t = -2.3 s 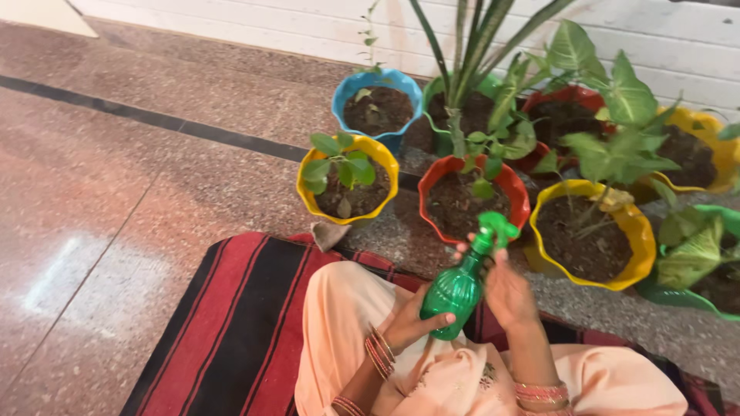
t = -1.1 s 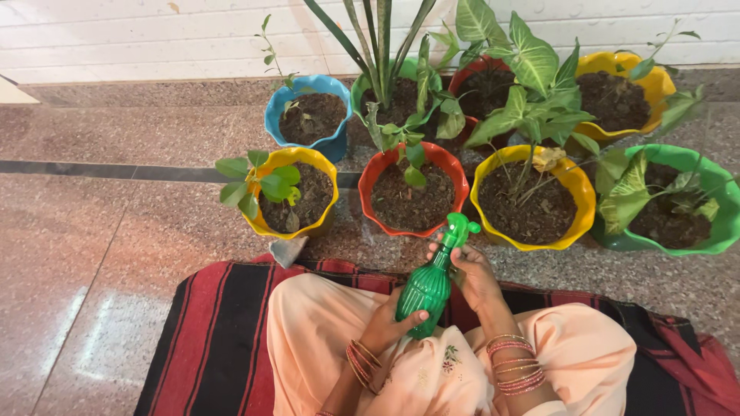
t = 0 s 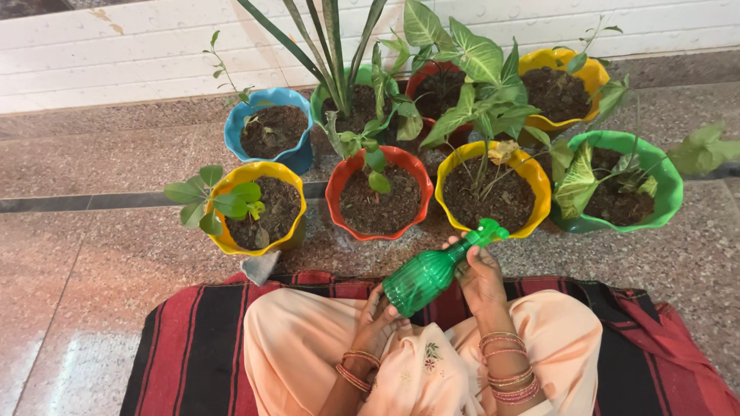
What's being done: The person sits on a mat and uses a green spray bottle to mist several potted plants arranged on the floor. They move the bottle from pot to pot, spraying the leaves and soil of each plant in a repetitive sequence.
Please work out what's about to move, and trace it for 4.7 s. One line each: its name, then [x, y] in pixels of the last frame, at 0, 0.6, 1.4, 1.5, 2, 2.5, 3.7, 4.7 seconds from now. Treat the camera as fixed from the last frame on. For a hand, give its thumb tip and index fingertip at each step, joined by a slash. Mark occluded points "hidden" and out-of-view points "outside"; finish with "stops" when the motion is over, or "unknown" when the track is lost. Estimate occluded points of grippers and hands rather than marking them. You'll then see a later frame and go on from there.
green spray bottle: [430, 274] [556, 247] [570, 251] [575, 254] [617, 143] [562, 159] [445, 176] [437, 162]
left hand: [394, 306]/[389, 283] [518, 280]/[502, 247] [541, 271]/[519, 233] [544, 274]/[524, 235] [577, 193]/[547, 156] [554, 191]/[521, 172] [450, 211]/[431, 205] [422, 196]/[405, 189]
right hand: [473, 246]/[465, 236] [647, 230]/[601, 214] [650, 249]/[617, 231] [648, 247]/[624, 230] [735, 89]/[672, 85] [613, 113]/[582, 120] [438, 108]/[426, 122] [454, 113]/[449, 114]

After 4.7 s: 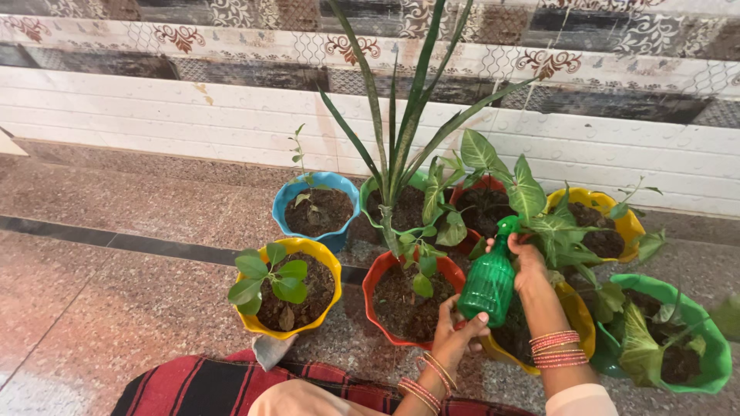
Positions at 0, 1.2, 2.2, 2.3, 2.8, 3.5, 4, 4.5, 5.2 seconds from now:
green spray bottle: [491, 276] [451, 274] [364, 259] [355, 252] [345, 255] [335, 292] [354, 343] [357, 364] outside
left hand: [484, 312]/[459, 298] [451, 317]/[440, 299] [360, 293]/[347, 276] [352, 284]/[342, 269] [339, 286]/[331, 277] [332, 321]/[329, 307] [366, 367]/[361, 352] [369, 391]/[362, 371] outside/[431, 415]
right hand: [509, 232]/[502, 232] [449, 219]/[441, 230] [355, 209]/[352, 216] [353, 202]/[348, 213] [331, 207]/[333, 212] [308, 244]/[311, 261] [320, 300]/[320, 308] [328, 321]/[325, 323] [459, 364]/[447, 350]

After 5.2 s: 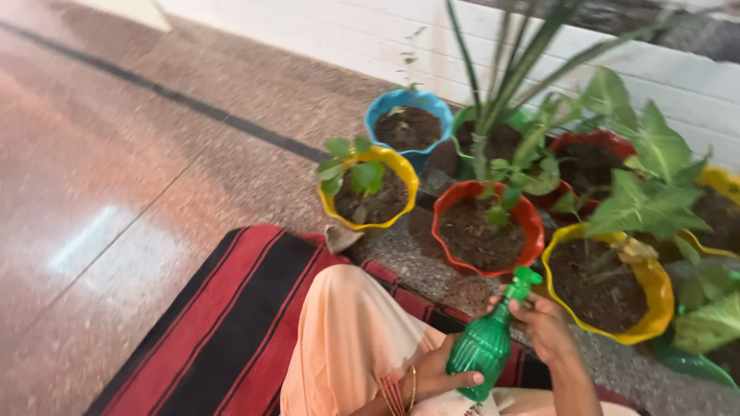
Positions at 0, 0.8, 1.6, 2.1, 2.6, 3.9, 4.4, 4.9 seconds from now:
green spray bottle: [484, 343] [499, 346] [531, 352] [553, 357] [686, 391] outside [721, 310] outside
left hand: [482, 379]/[469, 335] [498, 386]/[476, 339] [478, 360]/[475, 329] [508, 358]/[504, 331] [659, 387]/[643, 354] outside [717, 329]/[680, 302] outside/[700, 305]
right hand: [511, 301]/[502, 288] [526, 308]/[514, 294] [611, 353]/[590, 337] [630, 355]/[614, 339] outside outside outside outside

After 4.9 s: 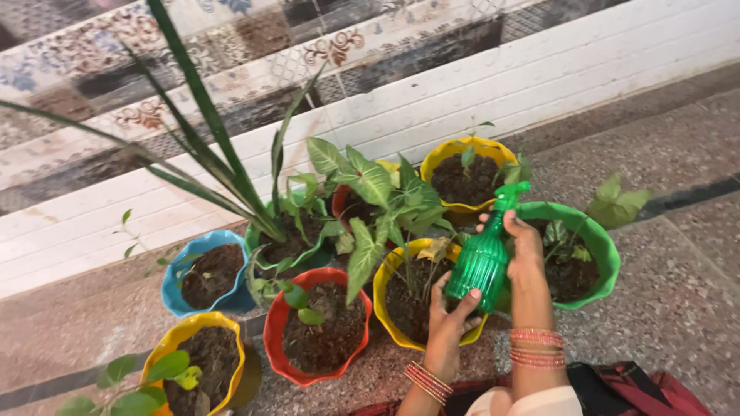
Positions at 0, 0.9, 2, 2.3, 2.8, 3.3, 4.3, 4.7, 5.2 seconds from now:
green spray bottle: [484, 258] [388, 290] [333, 301] [318, 305] [324, 309] [348, 381] [228, 380] [226, 338] [225, 341]
left hand: [474, 291]/[453, 274] [379, 347]/[362, 325] [328, 357]/[334, 334] [300, 364]/[315, 336] [299, 375]/[315, 342] outside/[365, 403] outside/[243, 392] [214, 412]/[227, 377] outside/[224, 379]
right hand: [510, 205]/[492, 206] [395, 238]/[384, 241] [315, 247]/[314, 258] [310, 248]/[309, 261] [309, 255]/[311, 261] [317, 308]/[307, 321] [203, 327]/[200, 327] [210, 282]/[217, 294] [214, 278]/[219, 296]

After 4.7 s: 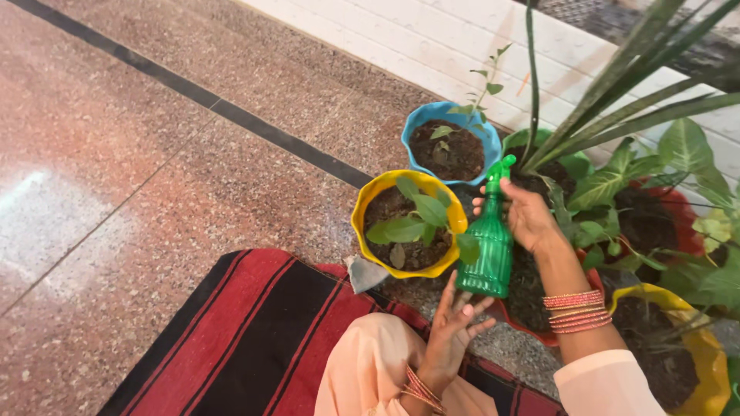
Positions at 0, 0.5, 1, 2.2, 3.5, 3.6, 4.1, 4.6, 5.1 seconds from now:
green spray bottle: [488, 244] [484, 245] [492, 265] [477, 343] outside outside outside outside outside
left hand: [468, 308]/[456, 273] [469, 312]/[452, 272] [461, 313]/[463, 284] [477, 362]/[476, 342] outside outside outside/[560, 400] outside/[570, 408] outside
right hand: [504, 180]/[485, 190] [509, 179]/[480, 191] [512, 196]/[487, 199] [478, 279]/[456, 284] [612, 402]/[578, 376] [595, 399]/[571, 373] outside/[670, 398] outside/[671, 404] outside

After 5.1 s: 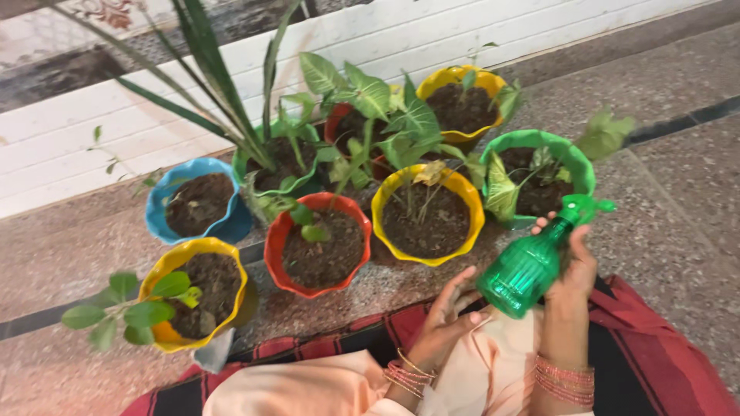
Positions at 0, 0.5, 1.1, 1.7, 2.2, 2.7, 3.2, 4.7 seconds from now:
green spray bottle: [530, 265] [531, 263] [511, 192] [478, 172] [404, 237] [393, 192] [386, 192] [279, 212]
left hand: [481, 317]/[472, 269] [496, 309]/[483, 264] [486, 236]/[463, 198] [474, 205]/[448, 183] [382, 274]/[392, 239] [378, 243]/[375, 227] [369, 241]/[375, 227] [279, 259]/[287, 235]
right hand: [591, 225]/[553, 214] [580, 230]/[554, 218] [593, 142]/[545, 136] [505, 129]/[484, 132] [408, 173]/[367, 177] [398, 141]/[384, 151] [395, 134]/[381, 147] [261, 130]/[246, 139]

